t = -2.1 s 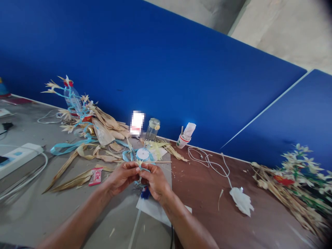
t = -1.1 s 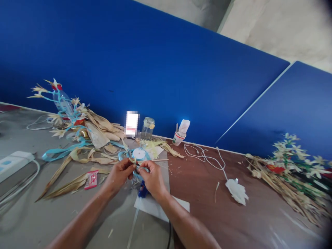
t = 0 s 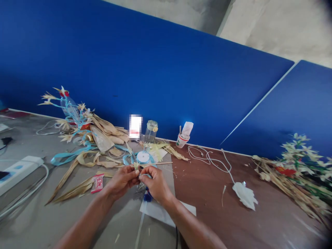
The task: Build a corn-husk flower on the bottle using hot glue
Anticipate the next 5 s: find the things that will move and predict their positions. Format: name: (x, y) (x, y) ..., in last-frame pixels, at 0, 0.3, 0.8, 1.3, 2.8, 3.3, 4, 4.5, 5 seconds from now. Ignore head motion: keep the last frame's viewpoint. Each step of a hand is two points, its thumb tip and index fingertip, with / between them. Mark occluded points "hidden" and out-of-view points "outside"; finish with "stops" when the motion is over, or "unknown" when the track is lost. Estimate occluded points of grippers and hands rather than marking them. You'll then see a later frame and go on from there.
corn-husk flower on wire stem with light blue ribbon: (137, 169) (137, 169) (138, 169) (141, 169) (140, 170) (143, 174) (144, 171) (141, 172) (141, 169)
right hand: (141, 177)/(140, 178) (141, 177)/(141, 177) (138, 176)/(141, 178) (142, 174)/(143, 176) (141, 172)/(145, 173) (143, 171)/(145, 172) (146, 175)/(145, 176) (143, 175)/(145, 172) (151, 165)/(151, 162)

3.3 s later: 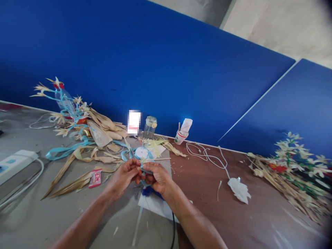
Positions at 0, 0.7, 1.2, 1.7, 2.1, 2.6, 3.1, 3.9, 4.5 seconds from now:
blue hot glue gun: (149, 191) (149, 191) (149, 191) (149, 191) (149, 188) (154, 178) (142, 179) (144, 179) (146, 178)
corn-husk flower on wire stem with light blue ribbon: (142, 169) (143, 167) (140, 168) (140, 164) (136, 166) (135, 164) stops
left hand: (143, 167)/(140, 165) (145, 169)/(141, 171) (142, 166)/(139, 170) (139, 162)/(135, 166) (138, 162)/(134, 165) (135, 161)/(131, 163) stops
right hand: (142, 166)/(144, 168) (145, 170)/(144, 171) (142, 170)/(144, 168) (150, 161)/(150, 157) (153, 198)/(155, 184) (157, 182)/(156, 177) (141, 187)/(144, 178) (142, 184)/(143, 182) (143, 182)/(144, 183)

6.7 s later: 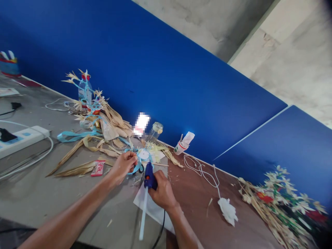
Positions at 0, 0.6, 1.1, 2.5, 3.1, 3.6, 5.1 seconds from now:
blue hot glue gun: (150, 178) (147, 188) stops
corn-husk flower on wire stem with light blue ribbon: (139, 161) (142, 163) (141, 163) stops
left hand: (140, 156)/(136, 160) (144, 160)/(140, 162) (142, 162)/(140, 165) (147, 163)/(141, 168) (145, 162)/(143, 168) (145, 164)/(144, 164) (144, 167)/(143, 165)
right hand: (149, 185)/(151, 182) (150, 166)/(146, 163) (143, 162)/(144, 163) (144, 163)/(146, 166) (146, 160)/(146, 165) (141, 166)/(141, 167) (142, 167)/(141, 167)

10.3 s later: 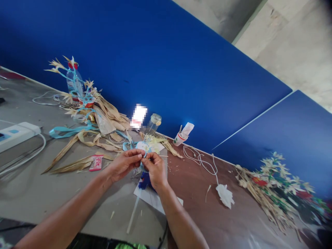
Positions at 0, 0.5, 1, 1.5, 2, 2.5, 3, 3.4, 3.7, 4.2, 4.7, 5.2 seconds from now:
corn-husk flower on wire stem with light blue ribbon: (144, 156) (142, 155) (141, 157) (148, 160) (148, 164) (149, 159) (147, 156) (147, 158) (146, 158) (146, 157) (145, 157) (143, 156)
left hand: (143, 156)/(144, 154) (143, 157)/(140, 156) (145, 155)/(142, 156) (145, 166)/(142, 163) (144, 171)/(140, 166) (146, 163)/(140, 160) (143, 160)/(140, 160) (144, 160)/(139, 159) (144, 158)/(137, 156) (144, 159)/(138, 157) (145, 159)/(138, 157) (143, 155)/(135, 153)
right hand: (142, 159)/(147, 160) (140, 161)/(144, 160) (142, 160)/(144, 160) (155, 153)/(151, 153) (150, 161)/(149, 164) (159, 149)/(155, 157) (152, 155)/(152, 163) (150, 161)/(151, 163) (148, 162)/(150, 163) (155, 153)/(153, 159) (148, 160)/(149, 160) (145, 160)/(148, 161)

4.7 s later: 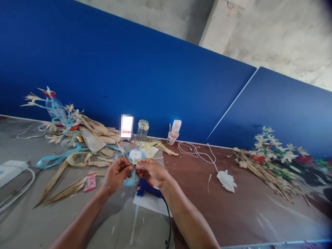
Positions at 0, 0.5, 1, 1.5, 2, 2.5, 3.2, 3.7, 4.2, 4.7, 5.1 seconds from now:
left hand: (134, 167)/(128, 166) (131, 164)/(124, 163) (129, 162)/(123, 161) (128, 161)/(123, 161) (132, 163)/(127, 163) (133, 165)/(132, 165) (135, 165)/(135, 163) (132, 165)/(133, 164) (133, 164)/(133, 165) (134, 166)/(134, 167) (133, 164)/(130, 166)
right hand: (136, 168)/(137, 167) (135, 168)/(138, 168) (137, 163)/(138, 167) (136, 161)/(137, 162) (132, 165)/(133, 163) (133, 164)/(136, 166) (130, 165)/(134, 170) (129, 168)/(131, 170) (130, 172)/(134, 172) (132, 175)/(136, 173) (131, 176)/(135, 172)

